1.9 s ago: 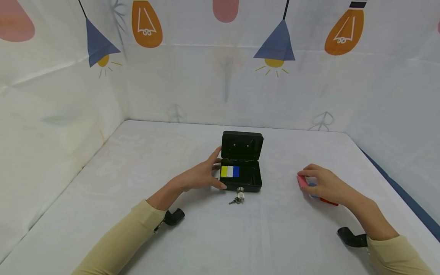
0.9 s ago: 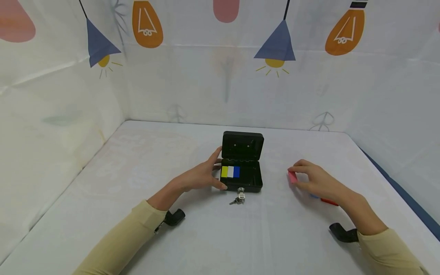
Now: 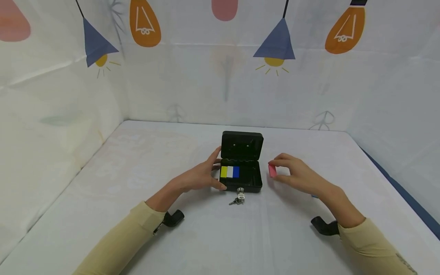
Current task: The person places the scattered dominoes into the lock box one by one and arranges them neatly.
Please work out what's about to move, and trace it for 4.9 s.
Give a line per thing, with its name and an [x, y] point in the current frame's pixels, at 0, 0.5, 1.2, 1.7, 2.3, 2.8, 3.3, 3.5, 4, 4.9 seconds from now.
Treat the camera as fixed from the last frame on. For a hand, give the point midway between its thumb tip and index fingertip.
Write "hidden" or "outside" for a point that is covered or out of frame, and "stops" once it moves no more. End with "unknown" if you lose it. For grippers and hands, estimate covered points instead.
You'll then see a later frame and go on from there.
pink domino: [272, 171] [259, 169] [248, 173] [246, 174] [243, 176] [241, 174] stops
right hand: [273, 172] [259, 172] [247, 175] [245, 176] [245, 181] [244, 180] [245, 177] [246, 174] [256, 169] [288, 176]

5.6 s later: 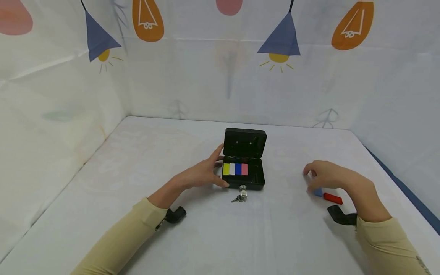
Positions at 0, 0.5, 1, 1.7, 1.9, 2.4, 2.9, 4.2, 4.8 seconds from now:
light blue domino: [318, 192] [315, 185] [313, 181] [309, 176] [309, 177] [306, 175] [301, 172] [280, 166] [266, 164]
right hand: [309, 185] [317, 189] [316, 187] [310, 179] [310, 180] [308, 176] [303, 173] [281, 168] [267, 166]

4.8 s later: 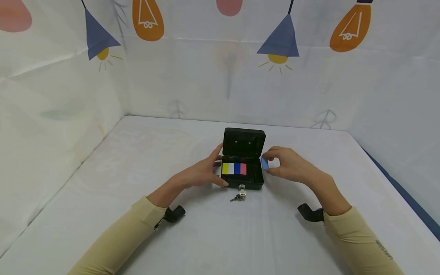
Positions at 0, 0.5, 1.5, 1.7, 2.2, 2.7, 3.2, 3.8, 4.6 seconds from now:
light blue domino: [265, 163] [257, 166] [251, 171] stops
right hand: [266, 165] [257, 169] [252, 173] [251, 173] [251, 174] [251, 174] [251, 172] [257, 166] [278, 169]

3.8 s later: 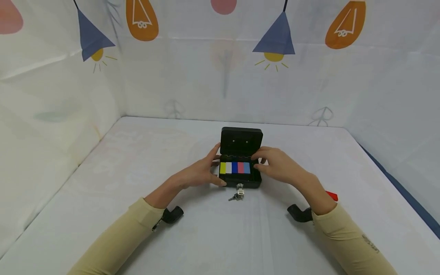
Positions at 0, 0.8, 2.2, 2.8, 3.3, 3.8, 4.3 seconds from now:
right hand: [254, 165] [275, 167] [315, 186] [331, 193] [335, 199] [336, 200] [329, 197]

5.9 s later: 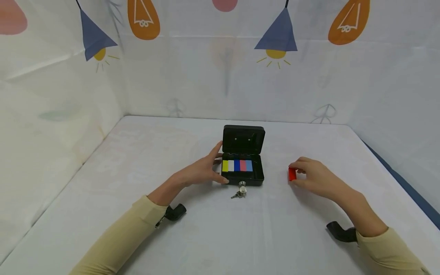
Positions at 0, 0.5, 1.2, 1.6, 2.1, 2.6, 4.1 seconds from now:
red domino: [292, 174] [281, 169] [263, 165] [260, 163] [256, 166] stops
right hand: [294, 177] [282, 173] [264, 167] [260, 165] [257, 167] stops

